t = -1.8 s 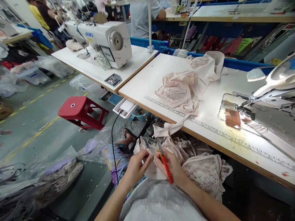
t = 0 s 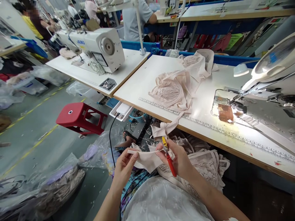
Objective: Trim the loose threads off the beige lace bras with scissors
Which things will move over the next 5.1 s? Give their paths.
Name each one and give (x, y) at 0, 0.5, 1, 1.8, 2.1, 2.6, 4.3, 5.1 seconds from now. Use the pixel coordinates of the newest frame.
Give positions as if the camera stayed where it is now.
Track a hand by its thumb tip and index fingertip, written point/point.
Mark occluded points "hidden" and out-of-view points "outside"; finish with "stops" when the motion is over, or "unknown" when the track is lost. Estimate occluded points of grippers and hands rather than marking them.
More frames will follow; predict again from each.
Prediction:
red and yellow scissors: (168, 155) (154, 154) (163, 143) (165, 144) (169, 139) (168, 142) hidden (156, 108)
beige lace bra: (160, 166) (167, 172) (166, 167) (174, 170) (179, 170) (180, 170) (192, 176) (192, 176)
beige lace bra: (171, 91) (171, 91) (171, 91) (171, 91) (171, 91) (171, 91) (169, 95) (120, 156)
left hand: (136, 151)/(139, 153) (147, 152)/(149, 154) (141, 136)/(141, 139) (141, 138)/(141, 142) (141, 139)/(140, 144) (144, 142)/(140, 147) (158, 133)/(157, 133) (108, 141)/(109, 142)
right hand: (158, 153)/(163, 153) (152, 152)/(152, 150) (149, 141)/(154, 139) (150, 145)/(156, 142) (160, 148)/(173, 139) (164, 141)/(174, 141) unknown

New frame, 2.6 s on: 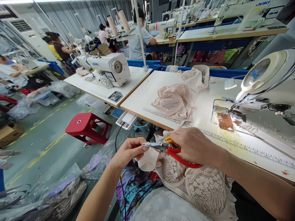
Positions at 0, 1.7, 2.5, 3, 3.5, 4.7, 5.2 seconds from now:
red and yellow scissors: (171, 148) hidden (159, 117) (158, 128) (161, 123) (199, 152) (186, 145)
beige lace bra: (183, 177) (198, 182) stops
beige lace bra: (173, 103) (169, 106) (130, 157) (127, 163) (156, 141) (149, 146) (147, 147)
left hand: (148, 147)/(145, 152) (162, 141)/(161, 142) (117, 146)/(117, 147) (104, 154)/(106, 158) (151, 132)/(153, 137) (144, 132)/(144, 137) (140, 135)/(141, 140)

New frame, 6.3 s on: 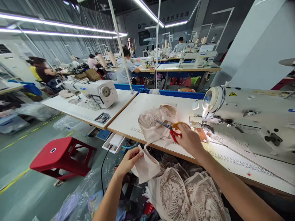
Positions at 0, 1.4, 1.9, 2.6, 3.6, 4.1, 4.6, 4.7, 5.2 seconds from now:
red and yellow scissors: (171, 130) (156, 171) (157, 174) (155, 181) (164, 178) (164, 184) (165, 179) (165, 178) (164, 176)
beige lace bra: (147, 166) (159, 192) (161, 192) (160, 191) (157, 191) stops
left hand: (145, 151)/(143, 157) (145, 170)/(143, 165) (146, 175)/(145, 182) (145, 180)/(144, 187) (137, 182)/(139, 186) (140, 180)/(142, 183) (138, 181)/(140, 183) (137, 181)/(140, 183) (135, 179)/(137, 181)
right hand: (171, 134)/(174, 133) (148, 173)/(152, 174) (149, 178)/(151, 176) (144, 187)/(151, 184) (154, 185)/(158, 183) (161, 181)/(163, 182) (157, 176)/(162, 178) (156, 175)/(161, 177) (154, 175)/(160, 176)

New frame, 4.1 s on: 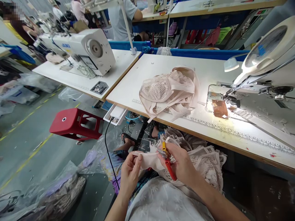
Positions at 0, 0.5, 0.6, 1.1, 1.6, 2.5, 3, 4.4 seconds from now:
red and yellow scissors: (167, 160) (169, 156) (169, 155) (168, 154) (151, 156) (162, 149) (161, 151) (173, 143)
beige lace bra: (158, 165) (159, 166) (159, 166) (160, 166) (168, 172) (171, 172) (174, 174) (183, 173)
left hand: (140, 155)/(143, 156) (138, 156)/(141, 157) (137, 156)/(141, 157) (135, 154)/(138, 154) (145, 158)/(151, 156) (143, 143)/(146, 145) (141, 144)/(142, 144) (145, 143)/(142, 142)
right hand: (164, 156)/(166, 158) (159, 152)/(165, 155) (158, 152)/(164, 153) (156, 152)/(163, 153) (153, 152)/(152, 152) (152, 147)/(157, 149) (157, 147)/(157, 149) (165, 149)/(179, 139)

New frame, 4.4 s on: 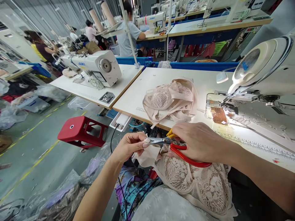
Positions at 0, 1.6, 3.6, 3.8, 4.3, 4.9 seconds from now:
red and yellow scissors: (174, 146) (174, 147) hidden (195, 132) (174, 98) (178, 53)
beige lace bra: (187, 178) (190, 181) (197, 193) stops
beige lace bra: (167, 101) (167, 101) (167, 101) (167, 101) (162, 99) (129, 102)
left hand: (149, 145)/(147, 145) (148, 149)/(148, 151) (148, 130)/(152, 123) (153, 125)/(157, 123) (145, 100)/(146, 102) (88, 60)/(87, 71)
right hand: (167, 152)/(180, 142) (172, 145)/(174, 142) unknown

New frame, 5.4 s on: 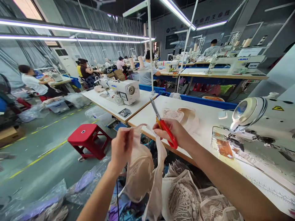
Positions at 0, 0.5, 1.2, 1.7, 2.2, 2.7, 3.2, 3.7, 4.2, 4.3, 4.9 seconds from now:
red and yellow scissors: (163, 126) (158, 142) (163, 154) (166, 158) (168, 164) (170, 169) (177, 175) (178, 178) (180, 176) (181, 176) (163, 172)
beige lace bra: (143, 169) (153, 155) (168, 184) (169, 185) (171, 185) (170, 184) (172, 176) (172, 175) (171, 178) (171, 176) (175, 181)
left hand: (133, 131)/(132, 133) (149, 150)/(151, 142) (153, 156)/(154, 161) (155, 164)/(155, 167) (157, 167)/(153, 175) (158, 169)/(156, 174) (149, 170)/(151, 174) (148, 170)/(151, 172) (147, 170)/(148, 169) (147, 169)/(148, 170) (152, 172)/(158, 166)
right hand: (153, 133)/(155, 131) (152, 145)/(150, 142) (157, 155)/(159, 157) (157, 160)/(161, 162) (157, 165)/(160, 167) (158, 171)/(160, 172) (166, 178)/(168, 177) (167, 173)/(171, 175) unknown

